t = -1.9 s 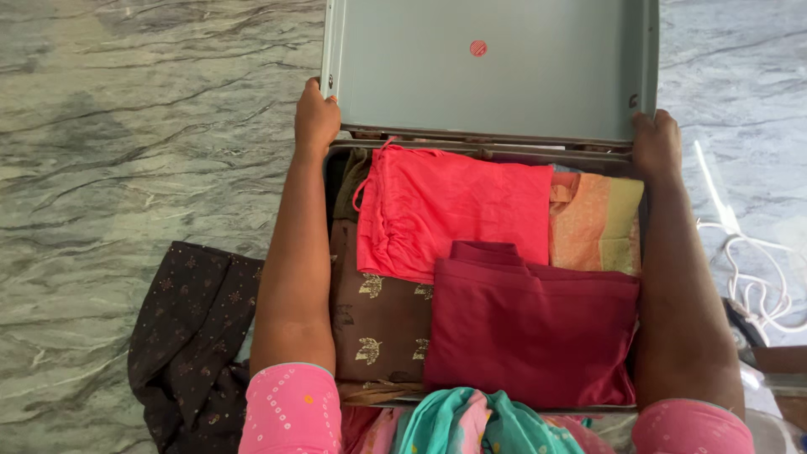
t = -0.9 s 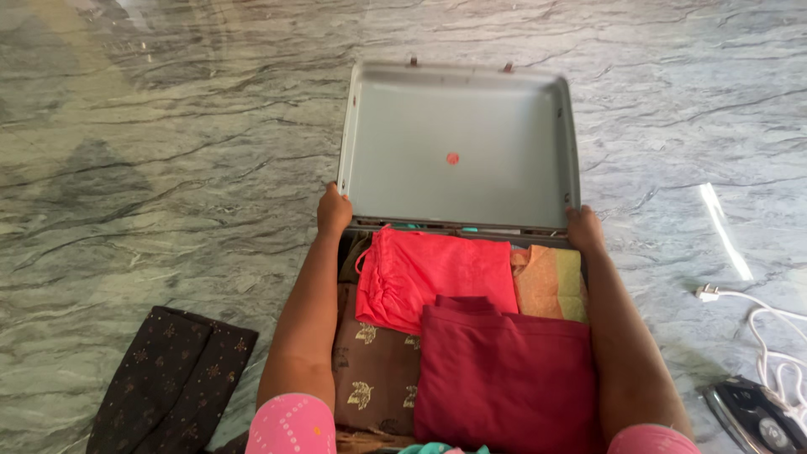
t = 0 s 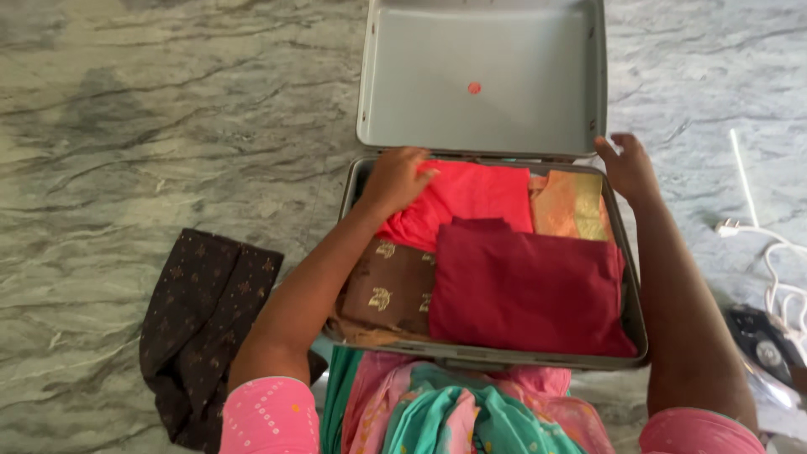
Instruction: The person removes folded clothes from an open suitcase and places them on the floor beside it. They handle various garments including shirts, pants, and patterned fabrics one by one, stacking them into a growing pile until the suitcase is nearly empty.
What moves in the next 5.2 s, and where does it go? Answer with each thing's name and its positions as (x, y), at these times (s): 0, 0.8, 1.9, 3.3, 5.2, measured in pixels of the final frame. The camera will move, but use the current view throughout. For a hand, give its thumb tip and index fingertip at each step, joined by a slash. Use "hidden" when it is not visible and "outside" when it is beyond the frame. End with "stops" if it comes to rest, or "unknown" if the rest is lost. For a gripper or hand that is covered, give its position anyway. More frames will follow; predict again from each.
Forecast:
maroon garment: (530, 290) (453, 228) (281, 242) (250, 225) (250, 225)
bright red drawstring garment: (464, 197) (464, 197) (464, 197) (268, 253) (242, 320)
brown cloth with gold motifs: (388, 288) (388, 288) (388, 288) (388, 288) (351, 238)
left hand: (431, 174)/(422, 154) (343, 161)/(347, 155) (363, 220)/(363, 218) (234, 213)/(197, 194) (321, 223)/(314, 207)
right hand: (594, 146)/(606, 142) (538, 249)/(521, 235) (476, 212)/(477, 208) (481, 235)/(483, 217) (495, 178)/(489, 172)

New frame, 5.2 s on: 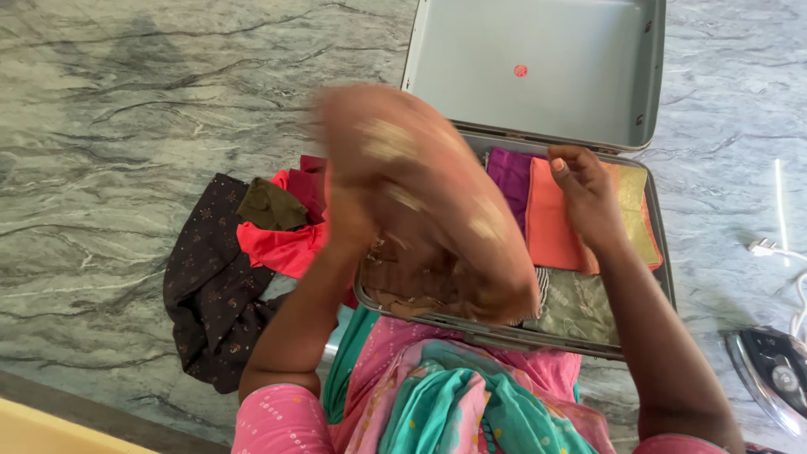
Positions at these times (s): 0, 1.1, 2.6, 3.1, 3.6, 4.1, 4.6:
brown cloth with gold motifs: (426, 195) (309, 162) stops
orange and gold blouse: (633, 214) (599, 216) (134, 55) (249, 221) stops
purple blouse: (508, 179) (508, 179) (508, 179) (508, 179) (508, 179) (511, 195) (377, 78)
left hand: (372, 187)/(369, 170) (502, 252)/(497, 198) (203, 22)/(212, 18) (400, 180)/(387, 165) (481, 227)/(484, 217) (476, 188)/(477, 187) (350, 96)/(349, 89)
right hand: (557, 163)/(550, 156) (590, 199)/(615, 182) (509, 237)/(524, 196) (511, 240)/(520, 209) (526, 236)/(527, 207) (515, 235)/(530, 197) (517, 219)/(522, 192)

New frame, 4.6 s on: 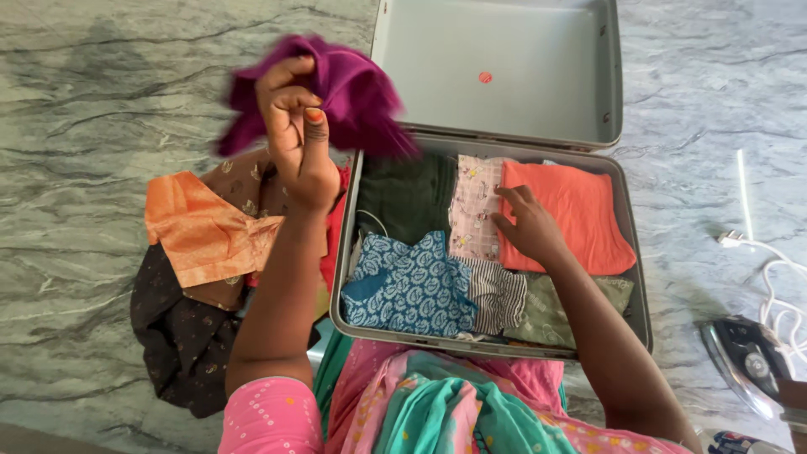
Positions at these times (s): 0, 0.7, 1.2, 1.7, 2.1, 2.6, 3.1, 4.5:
purple blouse: (330, 95) (247, 203) (270, 252) stops
coral orange garment: (567, 216) (567, 216) (567, 216) (590, 231) (617, 255) (572, 274) (484, 200) (280, 68)
left hand: (318, 107)/(317, 100) (349, 132)/(327, 110) (470, 244)/(463, 243) (474, 243)/(468, 240) (477, 219)/(472, 201) (480, 216)/(488, 204) (409, 106)/(399, 89) (287, 122)/(233, 95)
right hand: (497, 219)/(500, 193) (519, 212)/(532, 191) (540, 214)/(542, 217) (542, 209)/(546, 210) (577, 170)/(581, 168) (649, 115)/(644, 116) (551, 147)/(562, 145) (518, 176)/(518, 178)

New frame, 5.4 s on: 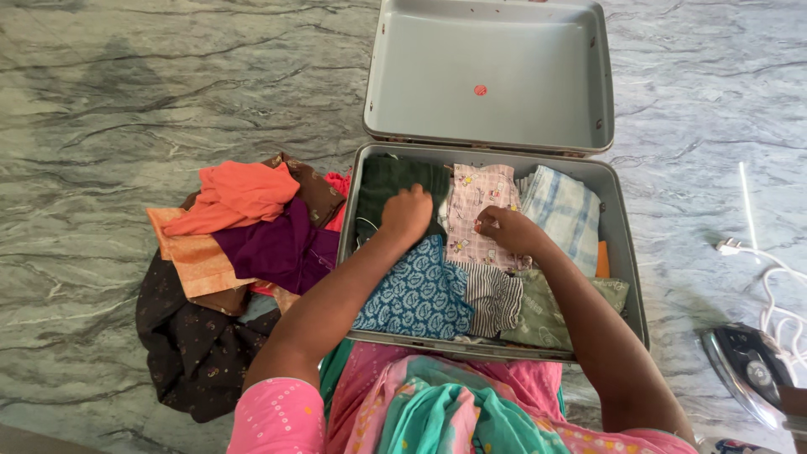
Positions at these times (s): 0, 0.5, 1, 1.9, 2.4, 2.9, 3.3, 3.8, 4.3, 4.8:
dark green floral blouse: (398, 192) (477, 137) (494, 187) (323, 189) (350, 178) stops
pink checked printed garment: (482, 212) (482, 212) (482, 212) (482, 212) (482, 212) (492, 208) (502, 182) (550, 188) (509, 202) (515, 191)
left hand: (422, 204)/(419, 201) (436, 136)/(450, 120) (485, 245)/(471, 165) (385, 166)/(353, 128) (456, 227)/(451, 219) (463, 217)/(467, 209) (494, 232)/(499, 217) (454, 193)/(455, 180) (454, 202)/(469, 198) (484, 244)/(472, 179)
right hand: (476, 228)/(480, 219) (477, 226)/(477, 189) (530, 192)/(520, 177) (500, 191)/(503, 186) (504, 230)/(514, 216) (491, 237)/(503, 215) (500, 219)/(498, 212) (608, 164)/(604, 153) (498, 234)/(514, 191) (524, 210)/(519, 184)

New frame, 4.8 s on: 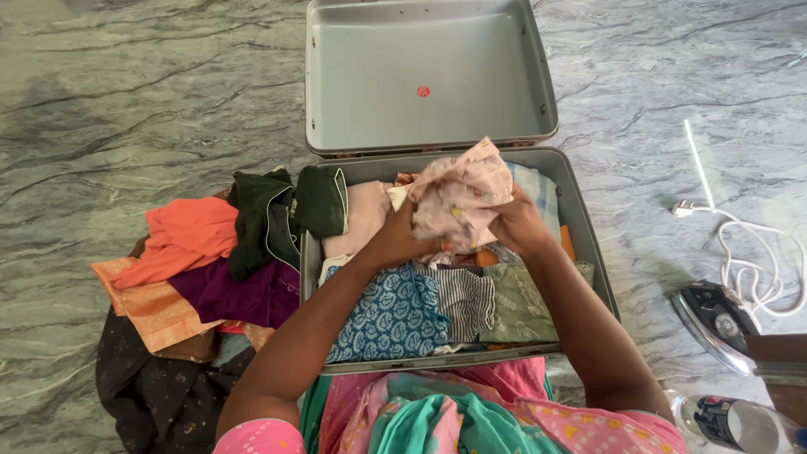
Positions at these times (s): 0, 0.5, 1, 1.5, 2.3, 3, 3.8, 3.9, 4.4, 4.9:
dark green floral blouse: (280, 214) (280, 214) (280, 214) (233, 238) (253, 243) stops
pink checked printed garment: (460, 197) (225, 101) (214, 212) stops
cream printed garment: (398, 197) (398, 197) (398, 197) (398, 197) (426, 220) (480, 217) (444, 219) (445, 219) (429, 201) (154, 186)
left hand: (445, 245)/(424, 180) (268, 166)/(234, 152) (395, 222)/(385, 198) (327, 204)/(316, 186) (412, 223)/(403, 195) (441, 236)/(439, 211) (410, 236)/(404, 195) (420, 239)/(411, 186) (397, 197)/(398, 170) (217, 146)/(145, 119)
right hand: (478, 206)/(470, 180) (487, 171)/(477, 157) (444, 225)/(447, 209) (449, 229)/(457, 202) (468, 193)/(470, 191) (527, 156)/(530, 153) (470, 233)/(467, 210) (467, 223)/(466, 212) (482, 173)/(483, 162) (470, 177)/(473, 166)

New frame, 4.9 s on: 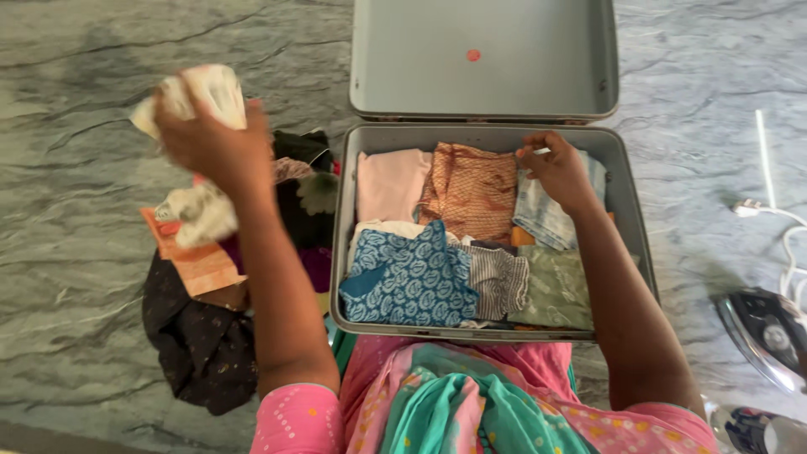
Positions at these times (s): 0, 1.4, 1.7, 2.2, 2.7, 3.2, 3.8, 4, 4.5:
cream printed garment: (199, 139) (195, 229) stops
plain pale pink garment: (391, 185) (462, 179) (490, 189) (485, 188) (433, 145) (484, 181) (458, 164) (452, 146) (506, 184)
left hand: (262, 102)/(193, 69) (440, 157)/(446, 144) (425, 147)/(416, 123) (457, 180)/(467, 171) (393, 141)/(389, 134) (447, 160)/(449, 155) (385, 129)/(385, 116) (293, 119)/(276, 106) (490, 221)/(470, 147)
right hand: (521, 154)/(524, 143) (484, 192)/(487, 174) (531, 154)/(517, 157) (533, 157)/(511, 163) (572, 141)/(590, 124) (476, 204)/(476, 174) (517, 175)/(520, 151) (634, 130)/(647, 113) (579, 153)/(568, 148)

